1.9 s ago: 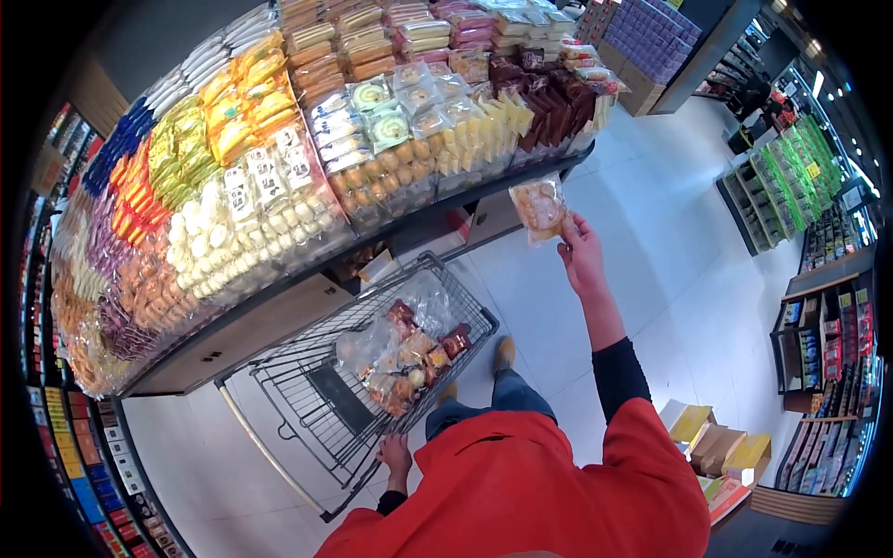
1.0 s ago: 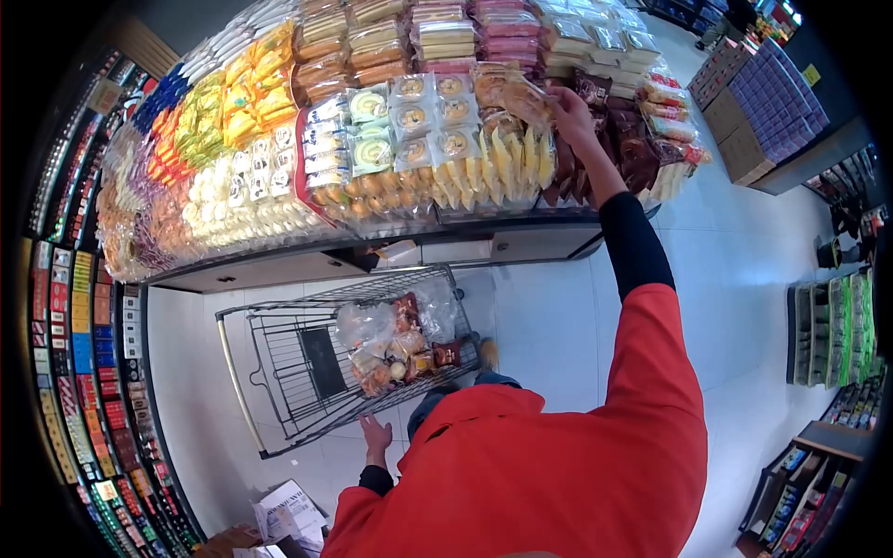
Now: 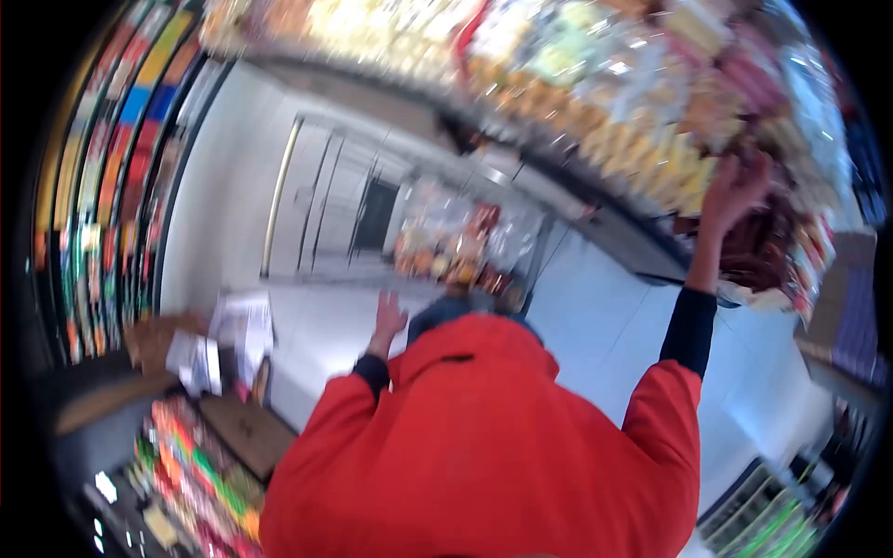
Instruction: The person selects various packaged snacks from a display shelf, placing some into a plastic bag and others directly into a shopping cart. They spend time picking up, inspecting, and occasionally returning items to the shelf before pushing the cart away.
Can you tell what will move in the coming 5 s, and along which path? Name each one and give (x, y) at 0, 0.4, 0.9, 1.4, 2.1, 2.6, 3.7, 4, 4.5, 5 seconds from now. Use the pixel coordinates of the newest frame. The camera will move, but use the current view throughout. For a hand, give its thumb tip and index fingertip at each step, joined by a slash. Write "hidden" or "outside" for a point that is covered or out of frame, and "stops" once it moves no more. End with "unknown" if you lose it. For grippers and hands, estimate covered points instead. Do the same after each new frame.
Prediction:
clear-wrapped round golden pastry: (466, 250) (466, 250) (477, 271) (472, 274) (505, 238) (549, 248) (500, 266) (501, 279) (575, 248) (750, 85)
left hand: (407, 313)/(394, 290) (416, 303)/(414, 289) (430, 293)/(433, 282) (422, 265)/(422, 252) (493, 261)/(486, 239) (494, 269)/(502, 214) (463, 296)/(471, 267) (465, 298)/(475, 278) (534, 281)/(539, 259) (548, 281)/(548, 272)
right hand: (729, 157)/(752, 153) (486, 278)/(486, 270) (463, 256)/(494, 250) (462, 256)/(470, 257) (530, 271)/(533, 247) (569, 289)/(572, 256) (489, 333)/(508, 293) (493, 328)/(523, 292) (609, 274)/(621, 248) (766, 104)/(773, 103)

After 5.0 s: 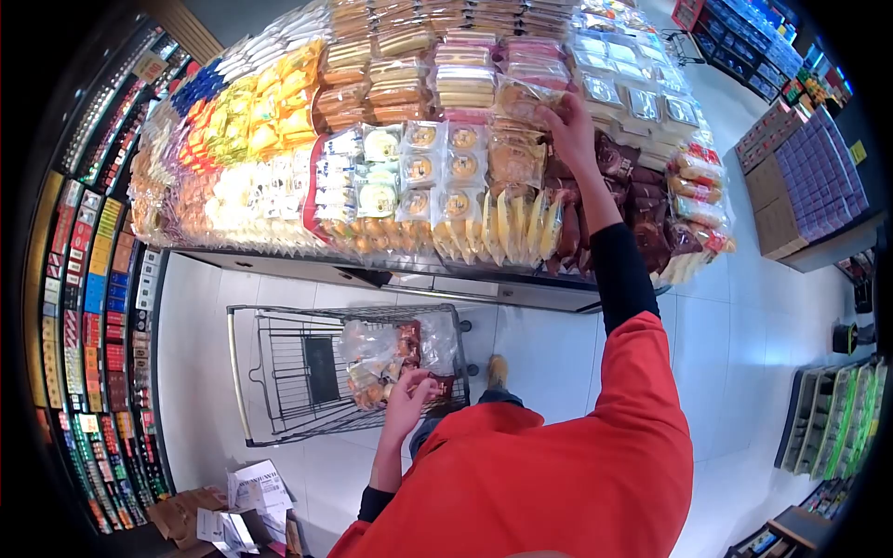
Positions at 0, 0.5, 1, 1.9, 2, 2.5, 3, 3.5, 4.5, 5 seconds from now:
maroon lava cake packet: (440, 388) (440, 388) (440, 388) (440, 388) (440, 388) (440, 388) (438, 385) (436, 374) (471, 356) (546, 318)
left hand: (427, 381)/(428, 373) (426, 385)/(426, 377) (432, 395)/(428, 386) (413, 414)/(413, 419) (411, 409)/(413, 415) (398, 403)/(400, 403) (396, 392)/(395, 387) (394, 401)/(396, 395) (471, 374)/(463, 357) (550, 339)/(549, 319)
right hand: (542, 113)/(553, 103) (528, 121)/(551, 93) (522, 171)/(556, 140) (380, 460)/(383, 458) (372, 455)/(375, 453) (358, 435)/(363, 436) (432, 379)/(445, 377) (427, 378)/(439, 371) (483, 367)/(480, 353) (570, 345)/(571, 312)

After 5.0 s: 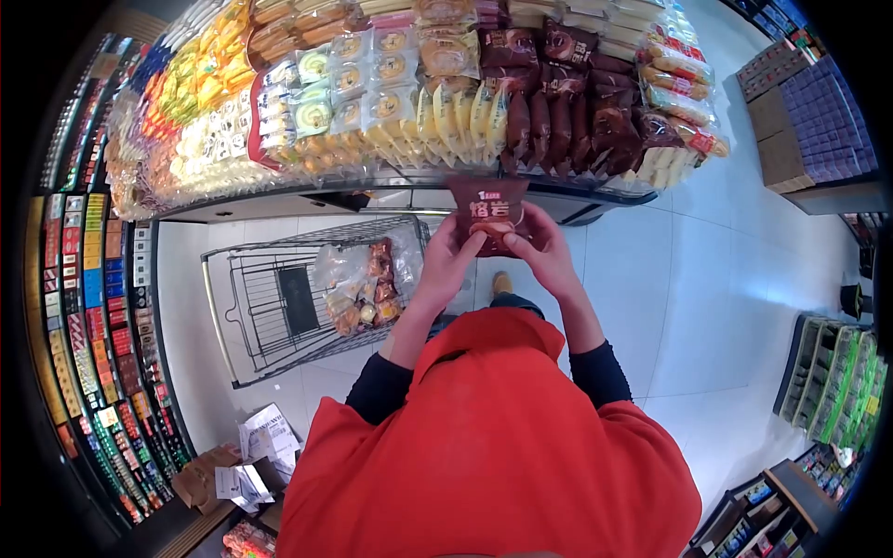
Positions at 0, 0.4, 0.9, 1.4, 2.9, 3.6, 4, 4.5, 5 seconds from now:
maroon lava cake packet: (488, 213) (496, 201) (597, 110) (581, 113) hidden (596, 112) stops
maroon lava cake packet: (380, 252) (380, 252) (380, 252) (380, 252) (375, 249) (343, 280) (350, 271) (370, 259) (480, 134)
left hand: (480, 233)/(480, 211) (492, 216)/(494, 203) (455, 268)/(446, 253) (428, 308)/(421, 298) (396, 341)/(390, 326) (342, 297)/(326, 279) (355, 283)/(341, 273) (376, 276)/(364, 252) (401, 266)/(407, 246)
right hand: (506, 240)/(509, 202) (512, 231)/(520, 183) (594, 114)/(619, 89) (570, 121)/(592, 97) (379, 259)/(382, 256) (366, 266)/(362, 264) (373, 274)/(370, 264) (389, 280)/(383, 250) (494, 165)/(514, 131)

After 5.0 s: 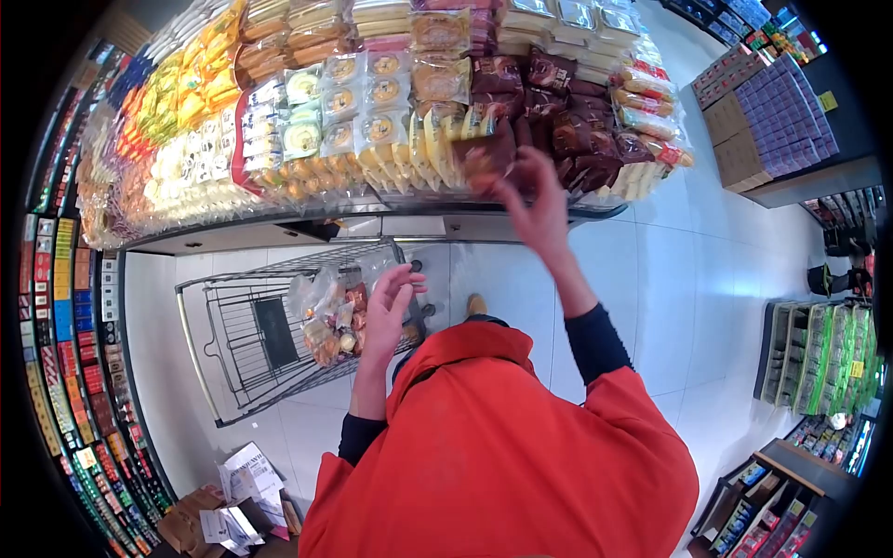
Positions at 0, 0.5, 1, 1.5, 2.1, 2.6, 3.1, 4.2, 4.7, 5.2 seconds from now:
maroon lava cake packet: (487, 156) (551, 129) (508, 134) (536, 128) stops
maroon lava cake packet: (357, 297) (357, 297) (357, 297) (357, 297) (352, 297) (348, 293) (356, 305) (408, 270) (426, 276) (471, 185)
left hand: (408, 286)/(411, 267) (410, 311)/(413, 300) (402, 330)/(403, 323) (376, 368)/(366, 351) (376, 368)/(373, 354) (382, 366)/(371, 351) (346, 318)/(341, 304) (398, 288)/(371, 255) (399, 286)/(397, 272) (381, 296)/(386, 287)
right hand: (501, 184)/(519, 153) (554, 124)/(567, 113) (507, 147)/(511, 133) (378, 330)/(372, 319) (356, 311)/(361, 306) (358, 297)/(360, 287) (368, 306)/(365, 286) (428, 286)/(419, 256) (451, 276)/(438, 256) (482, 204)/(491, 182)

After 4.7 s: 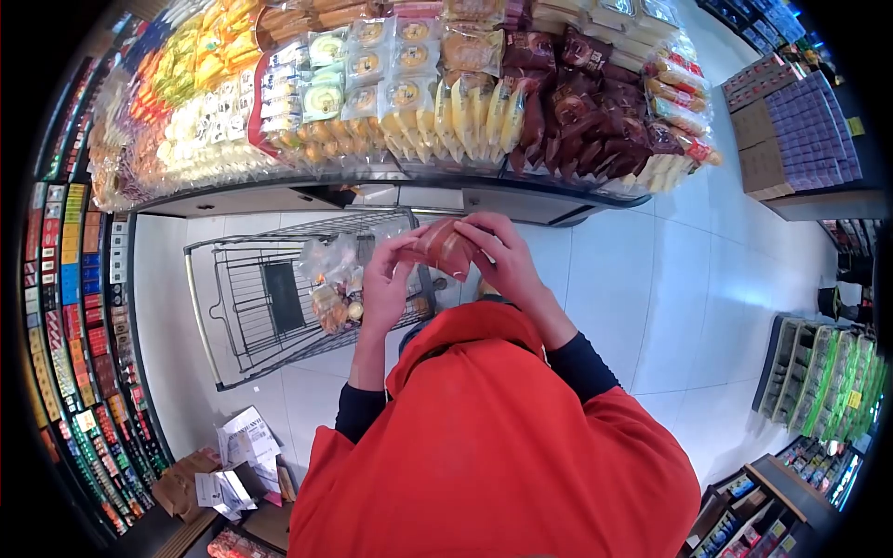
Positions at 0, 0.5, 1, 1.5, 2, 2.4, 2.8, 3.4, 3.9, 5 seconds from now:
maroon lava cake packet: (444, 247) (498, 157) (556, 96) (547, 106) stops
maroon lava cake packet: (372, 287) (372, 287) (372, 287) (372, 287) (372, 287) (379, 287) (374, 288) (365, 286) (387, 251) (660, 71)
left hand: (416, 255)/(415, 240) (395, 265)/(401, 255) (391, 309)/(392, 302) (394, 335)/(390, 327) (382, 343)/(365, 328) (385, 338)/(371, 328) (386, 339)/(373, 329) (360, 309)/(350, 299) (391, 263)/(386, 261) (539, 204)/(538, 178)
right hand: (471, 249)/(459, 226) (509, 177)/(519, 156) (543, 106)/(570, 90) (468, 169)/(472, 150) (392, 300)/(396, 295) (391, 293)/(395, 285) (381, 292)/(390, 291) (388, 285)/(391, 283) (404, 266)/(403, 250) (678, 91)/(682, 69)

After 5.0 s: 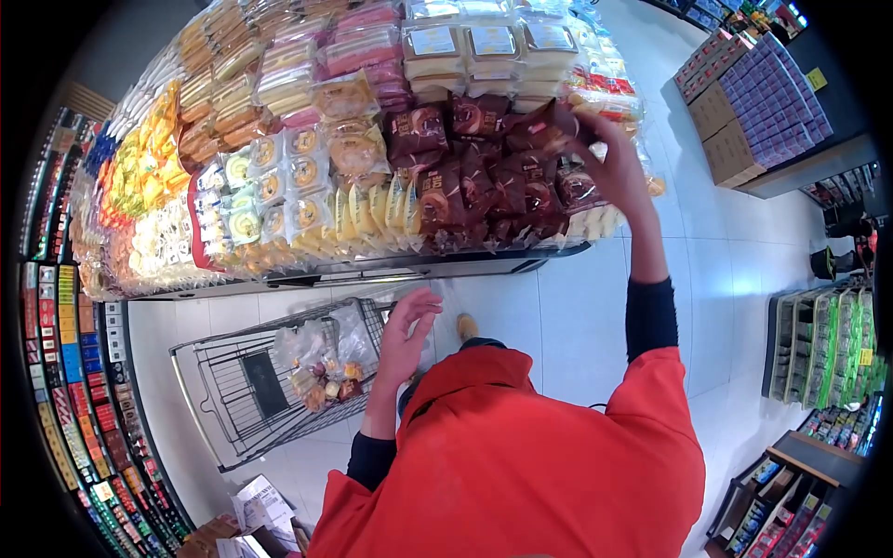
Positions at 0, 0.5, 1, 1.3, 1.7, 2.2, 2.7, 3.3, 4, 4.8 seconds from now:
maroon lava cake packet: (541, 131) (532, 108) (546, 113) (535, 115) stops
maroon lava cake packet: (347, 389) (347, 389) (347, 389) (347, 389) (347, 389) (347, 389) (357, 387) (341, 390) (339, 375) (371, 383)
left hand: (432, 317)/(428, 290) (448, 277)/(447, 251) (432, 324)/(430, 305) (407, 364)/(404, 353) (377, 422)/(368, 419) (356, 409)/(345, 407) (366, 411)/(355, 407) (361, 410)/(351, 406) (333, 387)/(330, 376) (381, 403)/(350, 368)
right hand: (574, 145)/(575, 114) (556, 105)/(545, 89) (542, 116)/(537, 98) (531, 125)/(520, 101) (381, 330)/(375, 337) (355, 401)/(356, 397) (361, 389)/(364, 388) (346, 385)/(351, 386) (357, 371)/(357, 369) (386, 396)/(370, 372)

